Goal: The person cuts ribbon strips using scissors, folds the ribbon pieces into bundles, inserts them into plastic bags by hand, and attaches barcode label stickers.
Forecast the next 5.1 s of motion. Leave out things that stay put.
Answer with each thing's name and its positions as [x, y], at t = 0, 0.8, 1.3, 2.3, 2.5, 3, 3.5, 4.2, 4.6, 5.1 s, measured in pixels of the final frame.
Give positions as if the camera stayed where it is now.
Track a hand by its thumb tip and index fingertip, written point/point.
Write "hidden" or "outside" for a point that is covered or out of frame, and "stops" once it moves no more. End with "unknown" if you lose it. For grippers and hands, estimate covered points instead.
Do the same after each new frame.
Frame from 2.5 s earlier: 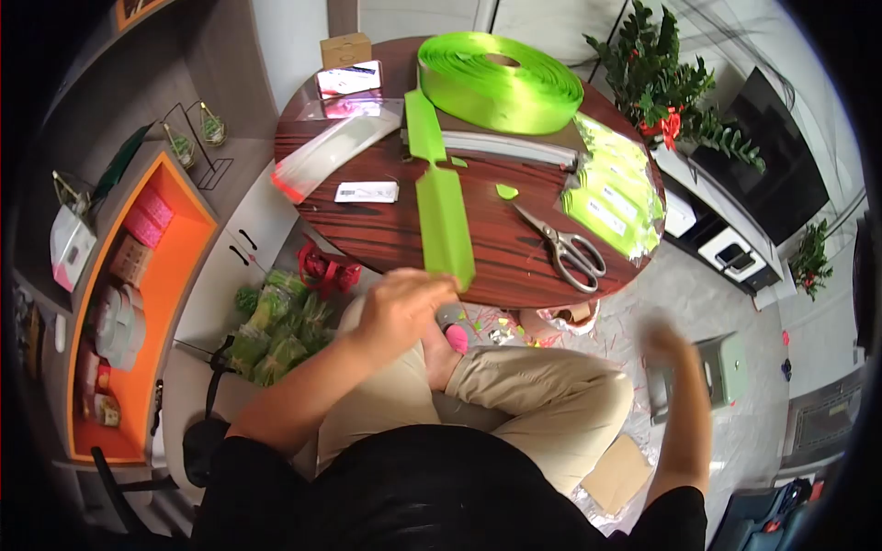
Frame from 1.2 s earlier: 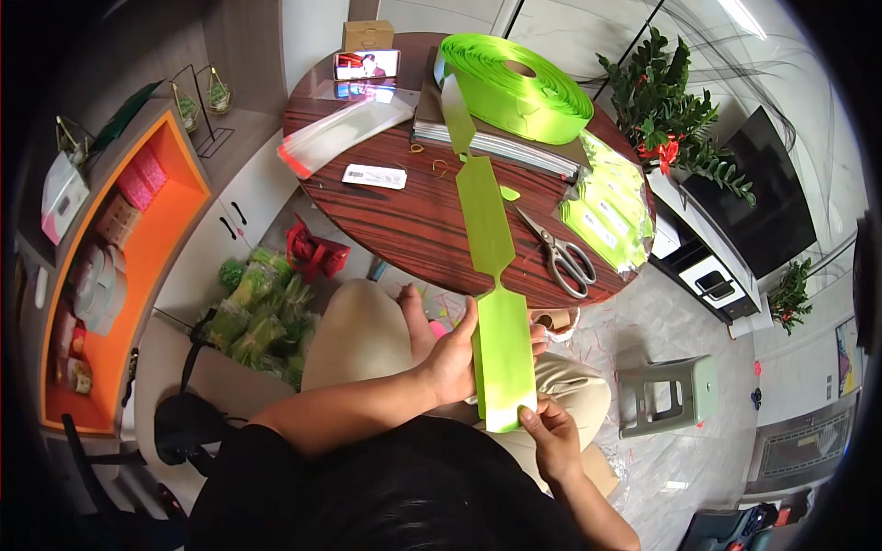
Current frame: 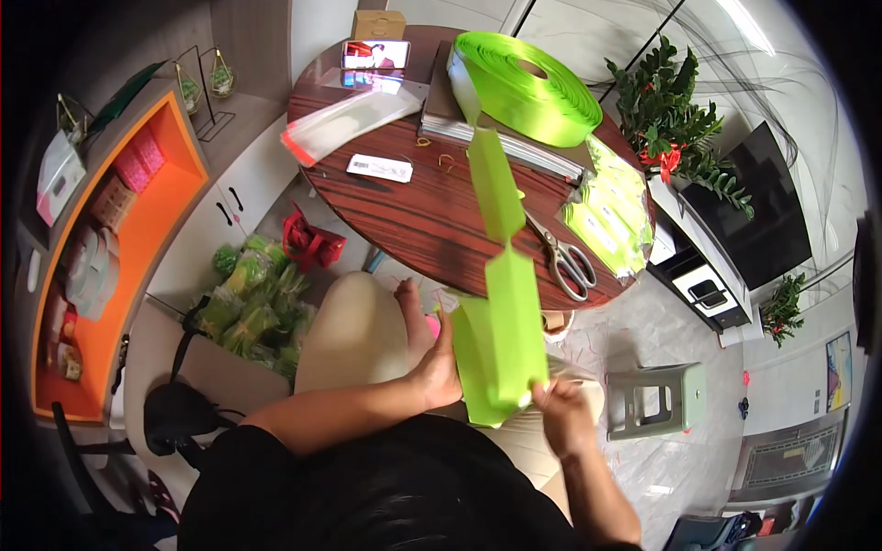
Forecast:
folded green ribbon bundle: [496, 361] [510, 409] [508, 367] [500, 361] [507, 372] [520, 406] [511, 366] [527, 351] [523, 352] [502, 352]
long green notched ribbon strip: [495, 186] [474, 149] [495, 217] [492, 186] [492, 226] [480, 150] [502, 218] [506, 219] [472, 218] [458, 218]
left hand: [475, 322]/[500, 322] [511, 391]/[520, 393] [486, 320]/[518, 321] [472, 320]/[490, 316] [506, 334]/[520, 318] [536, 401]/[544, 396] [477, 318]/[500, 320] [537, 361]/[554, 326] [529, 356]/[543, 330] [508, 329]/[529, 320]
right hand: [532, 390]/[536, 395] [485, 177]/[489, 194] [522, 421]/[522, 427] [538, 385]/[543, 394] [518, 426]/[519, 437] [487, 172]/[495, 189] [540, 411]/[540, 420] [524, 389]/[517, 384] [514, 401]/[508, 406] [511, 383]/[505, 405]

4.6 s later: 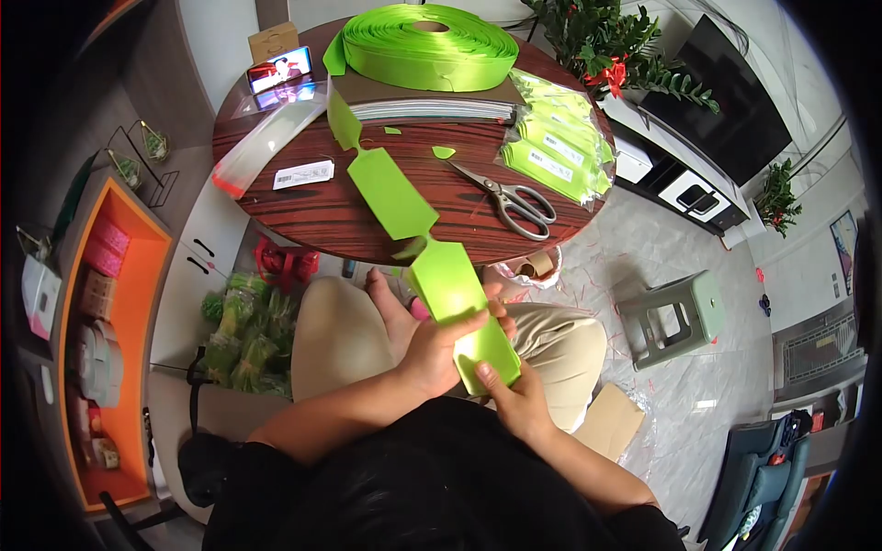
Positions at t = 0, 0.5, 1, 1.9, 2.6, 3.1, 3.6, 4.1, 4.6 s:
folded green ribbon bundle: [466, 314] [446, 319] [411, 325] [396, 342] [389, 345] [393, 348] [388, 359] [421, 353] [426, 352]
long green notched ribbon strip: [391, 193] [384, 197] [375, 173] [369, 167] [359, 170] [360, 172] [322, 197] stops
metal scissors: [506, 197] [506, 197] [495, 202] [451, 246] [442, 248] [423, 248] [479, 189] [495, 193] [495, 193]
left hand: [478, 316]/[492, 284] [449, 293]/[474, 277] [424, 351]/[428, 329] [403, 415]/[437, 399] [395, 412]/[436, 395] [400, 416]/[436, 392] [406, 382]/[430, 372] [437, 334]/[468, 344] [413, 308]/[444, 297]
right hand: [483, 367]/[482, 372] [481, 347]/[485, 370] [528, 229]/[518, 199] [459, 252]/[452, 266] [454, 267]/[440, 267] [426, 272]/[413, 268] [489, 200]/[493, 181] [472, 183]/[432, 214] [437, 348]/[415, 313]

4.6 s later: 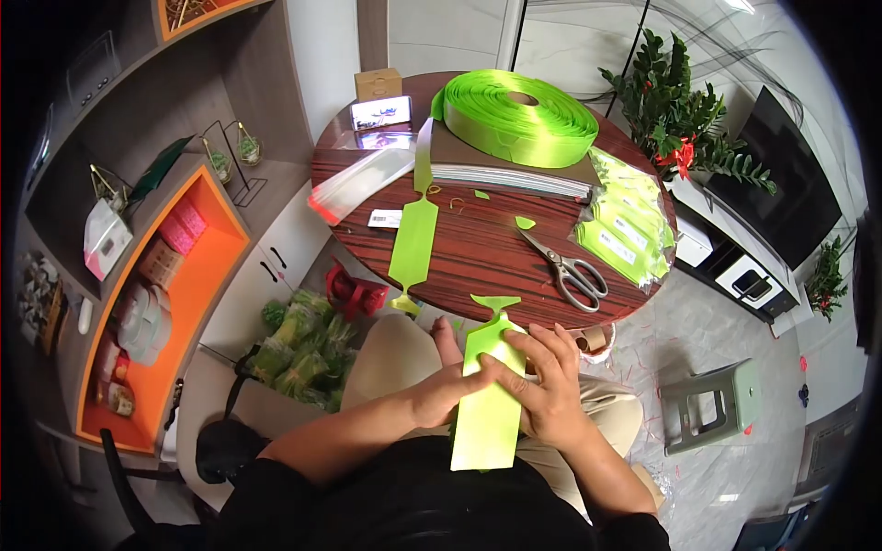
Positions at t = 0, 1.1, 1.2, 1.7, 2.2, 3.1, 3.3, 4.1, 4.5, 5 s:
folded green ribbon bundle: [489, 393] [514, 415] [517, 423] [487, 414] [495, 388] [480, 365] [471, 356] [509, 320] [497, 326] [457, 337]
white barcode label: [386, 218] [386, 218] [386, 218] [386, 218] [386, 218] [386, 218] [386, 218] [392, 218] [391, 219] [429, 335]
left hand: [487, 354]/[511, 351] [499, 411]/[524, 389] [500, 425]/[534, 401] [494, 415]/[484, 422] [500, 389]/[475, 390] [482, 327]/[508, 323] [455, 303]/[479, 301] [382, 223]/[379, 223] [381, 220]/[378, 223] [403, 324]/[408, 315]
right hand: [498, 391]/[488, 359] [542, 384]/[536, 365] [542, 406]/[530, 390] [549, 429]/[528, 378] [523, 375]/[542, 324] [504, 372]/[514, 332] [493, 398]/[500, 353] [533, 371]/[530, 352] [521, 373]/[518, 354] [493, 388]/[481, 353]

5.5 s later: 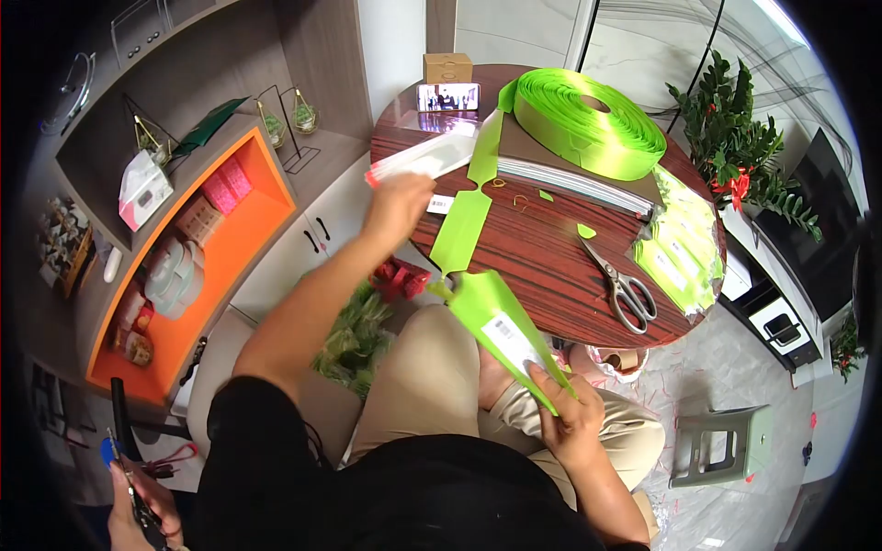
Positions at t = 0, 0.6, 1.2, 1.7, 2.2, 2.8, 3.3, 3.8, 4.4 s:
folded green ribbon bundle: [507, 337] [519, 287] [546, 254] [550, 252] [555, 343] [550, 344] [543, 349] [555, 343] [563, 336]
white barcode label: [513, 344] hidden hidden [584, 276] [563, 350] [554, 353] [546, 355] [556, 352] [564, 346]
clear plastic bag: [420, 163] [417, 166] [552, 266] [538, 329] [489, 255] [502, 249] [513, 267] stops
left hand: [428, 201]/[432, 188] [399, 189]/[401, 185] [515, 322]/[508, 306] [540, 354]/[545, 368] [471, 264]/[485, 263] [479, 264]/[498, 262] [498, 270]/[510, 275] [503, 298]/[511, 295] [506, 313]/[519, 295]
right hand: [533, 404]/[527, 369] [540, 339]/[536, 328] [568, 291]/[556, 288] [591, 315]/[584, 298] [578, 404]/[577, 378] [570, 405]/[572, 383] [565, 408]/[566, 382] [571, 402]/[575, 377] [580, 399]/[585, 373]

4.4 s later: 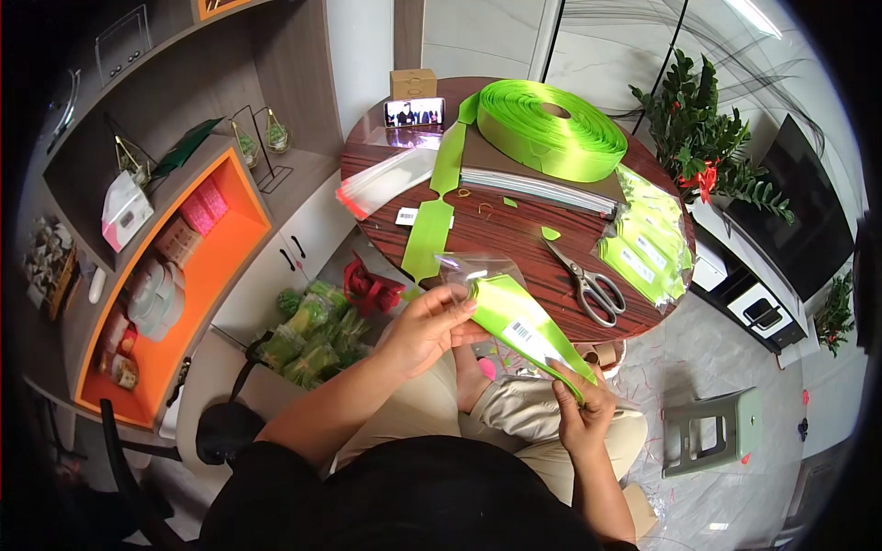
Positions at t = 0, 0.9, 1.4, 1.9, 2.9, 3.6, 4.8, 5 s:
folded green ribbon bundle: [528, 331] [535, 328] [533, 329] [529, 319] [515, 334] [511, 314] [522, 280] [522, 280]
white barcode label: [529, 340] [535, 335] [536, 337] [532, 331] [516, 339] [514, 322] [524, 283] [524, 283]
clear plastic bag: [475, 273] [468, 266] [489, 276] [496, 274] [496, 303] [511, 314] [521, 290] [524, 291]
left hand: [471, 312]/[483, 295] [477, 322]/[478, 317] [487, 332]/[483, 329] [493, 340]/[494, 335] [491, 308]/[517, 287] [535, 348]/[554, 335] [478, 332]/[478, 332] [504, 334]/[504, 341]
right hand: [550, 389]/[552, 364] [567, 382]/[563, 361] [553, 391]/[555, 365] [550, 395]/[554, 364] [535, 393]/[534, 362] [537, 389]/[534, 368] [544, 363]/[554, 355] [528, 365]/[537, 355]

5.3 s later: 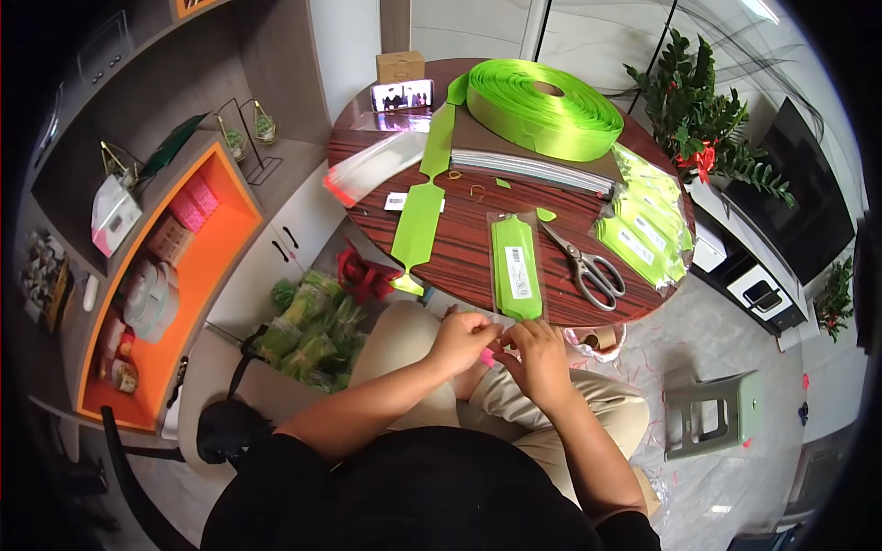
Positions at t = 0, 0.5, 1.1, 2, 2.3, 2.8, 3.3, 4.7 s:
folded green ribbon bundle: [517, 266] [517, 266] [517, 266] [525, 282] [521, 289] [530, 292] [639, 241] hidden
long green notched ribbon strip: [418, 225] [418, 225] [418, 225] [418, 225] [418, 225] [418, 225] [419, 224] [517, 284]
white barcode label: [518, 273] [518, 273] [518, 273] [527, 286] [524, 293] [536, 298] [642, 239] hidden
clear plastic bag: [517, 271] [511, 269] [508, 267] [519, 283] [515, 290] [518, 290] [637, 243] hidden
left hand: [494, 332]/[495, 339] [490, 321]/[492, 329] [482, 320]/[488, 311] [489, 331]/[485, 331] [484, 339]/[483, 335] [512, 348]/[518, 344] [413, 275]/[416, 285] [531, 414]/[527, 425]
right hand: [503, 349]/[508, 344] [529, 355]/[535, 351] [539, 339]/[540, 314] [530, 337]/[532, 348] [536, 334]/[535, 343] [566, 332]/[564, 337] [630, 272]/[635, 256] [511, 241]/[512, 243]

